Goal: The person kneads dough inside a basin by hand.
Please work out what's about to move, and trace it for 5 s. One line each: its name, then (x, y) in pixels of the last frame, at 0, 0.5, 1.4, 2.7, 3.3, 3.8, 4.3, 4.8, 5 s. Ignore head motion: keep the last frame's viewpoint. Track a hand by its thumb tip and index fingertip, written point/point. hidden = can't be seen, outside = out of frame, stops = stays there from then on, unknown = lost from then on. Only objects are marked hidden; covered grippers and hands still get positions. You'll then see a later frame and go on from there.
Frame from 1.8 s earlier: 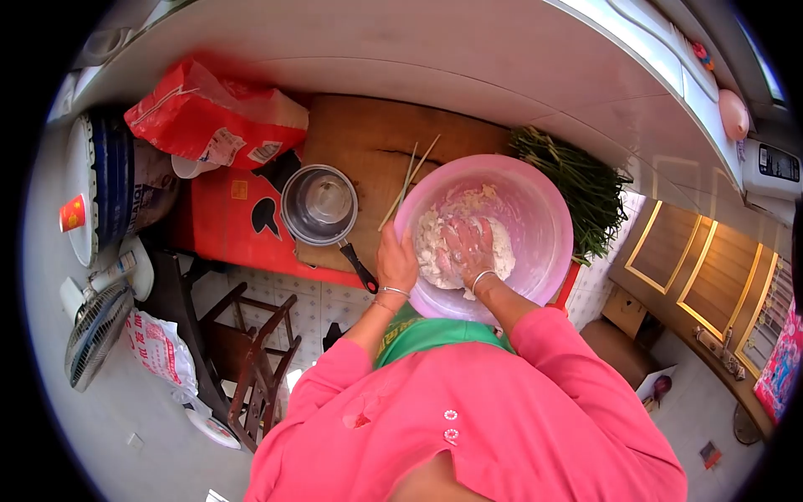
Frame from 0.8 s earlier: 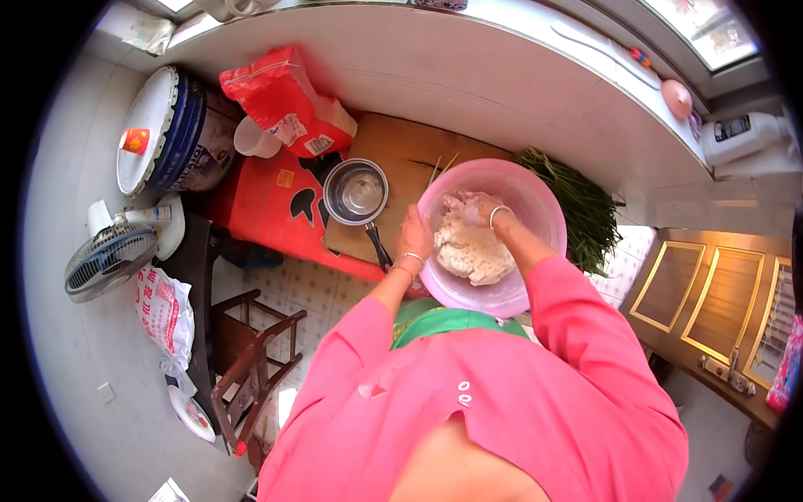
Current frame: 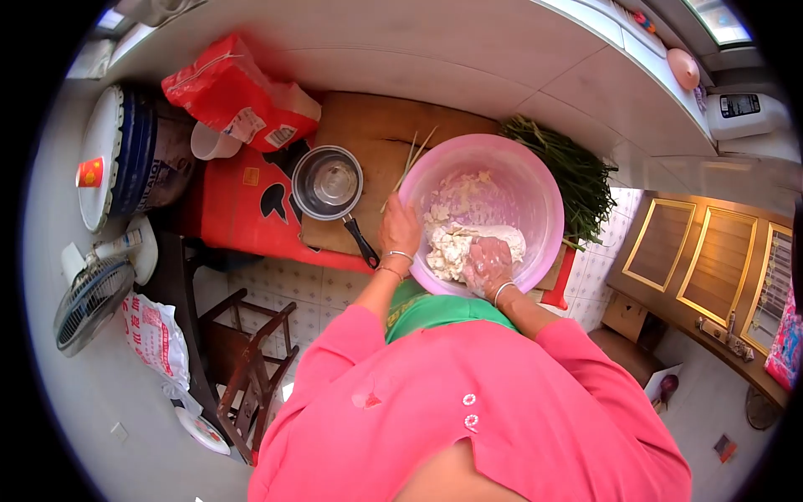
pink plastic basin: (481, 217) (482, 207) (484, 219) (461, 222) (460, 211) (465, 224) stops
lump of white dough: (473, 252) (468, 228) (465, 226) (455, 246) (454, 232) (447, 234) (449, 226) (448, 230) (444, 220)
left hand: (411, 206)/(398, 197) (413, 197)/(400, 190) (409, 213)/(395, 206) (394, 216)/(378, 208) (392, 211)/(380, 204) (382, 215)/(378, 203) (380, 210)/(381, 197) (382, 234)/(379, 218) (383, 201)/(385, 188)
right hand: (467, 267)/(472, 253) (453, 232)/(452, 218) (450, 190)/(444, 175) (458, 275)/(457, 272) (445, 243)/(444, 246) (446, 255)/(445, 255) (403, 237)/(404, 235) (485, 180)/(481, 175) (402, 243)/(401, 241)

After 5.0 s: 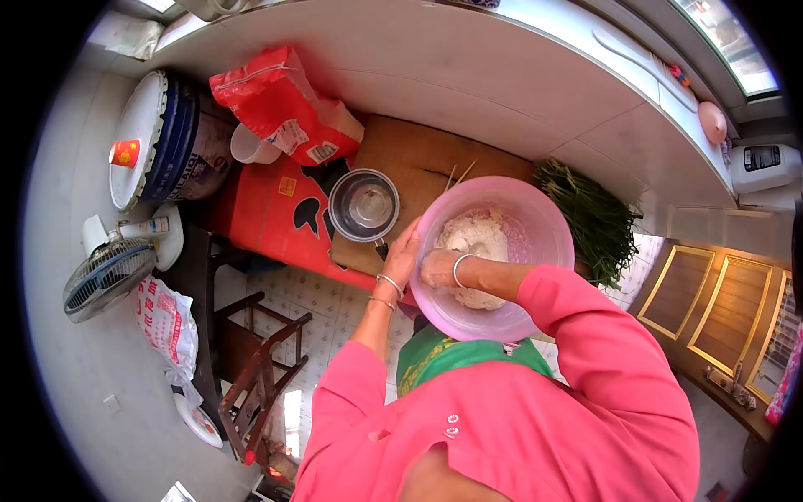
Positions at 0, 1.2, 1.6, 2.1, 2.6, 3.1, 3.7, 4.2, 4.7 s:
lump of white dough: (473, 256) (476, 245) (478, 241) (479, 248) (489, 231) (494, 229) (496, 234) (498, 238) (492, 254)
left hand: (418, 232)/(420, 219) (408, 241)/(413, 230) (408, 260)/(410, 248) (409, 230)/(413, 220) (403, 229)/(406, 218) (400, 235)/(402, 219) (399, 237)/(400, 222) (403, 246)/(399, 228) (407, 236)/(402, 219)
right hand: (431, 274)/(430, 272) (438, 239)/(437, 239) (493, 205)/(488, 199) (446, 232)/(442, 233) (428, 283)/(429, 282) (428, 260)/(419, 260) (431, 266)/(418, 265) (434, 264)/(421, 262) (451, 260)/(445, 256)

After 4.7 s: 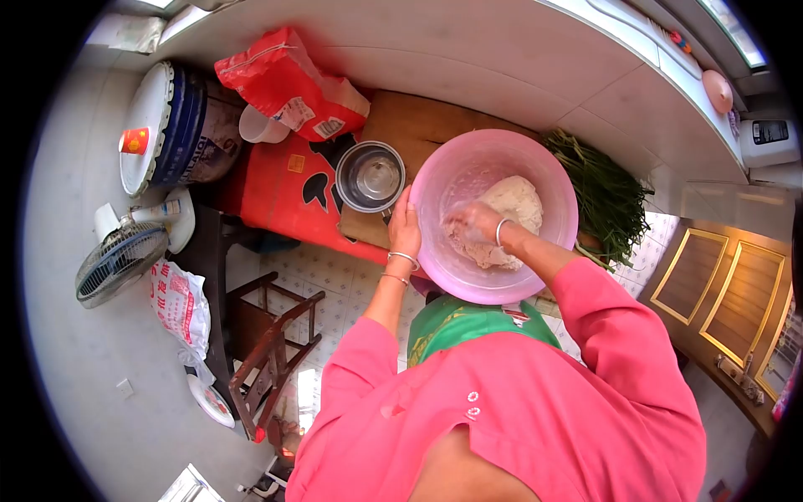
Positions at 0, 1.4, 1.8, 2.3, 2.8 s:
pink plastic basin: (493, 216) (494, 208) (495, 225) (500, 236) (500, 233)
lump of white dough: (498, 222) (493, 211) (496, 219) (479, 240) (488, 263)
left hand: (411, 204)/(407, 188) (418, 207)/(406, 190) (427, 249)/(407, 234) (429, 254)/(413, 238) (430, 207)/(421, 196)
right hand: (456, 228)/(451, 224) (458, 193)/(460, 182) (529, 179)/(526, 174) (468, 189)/(468, 193) (470, 260)/(487, 239)

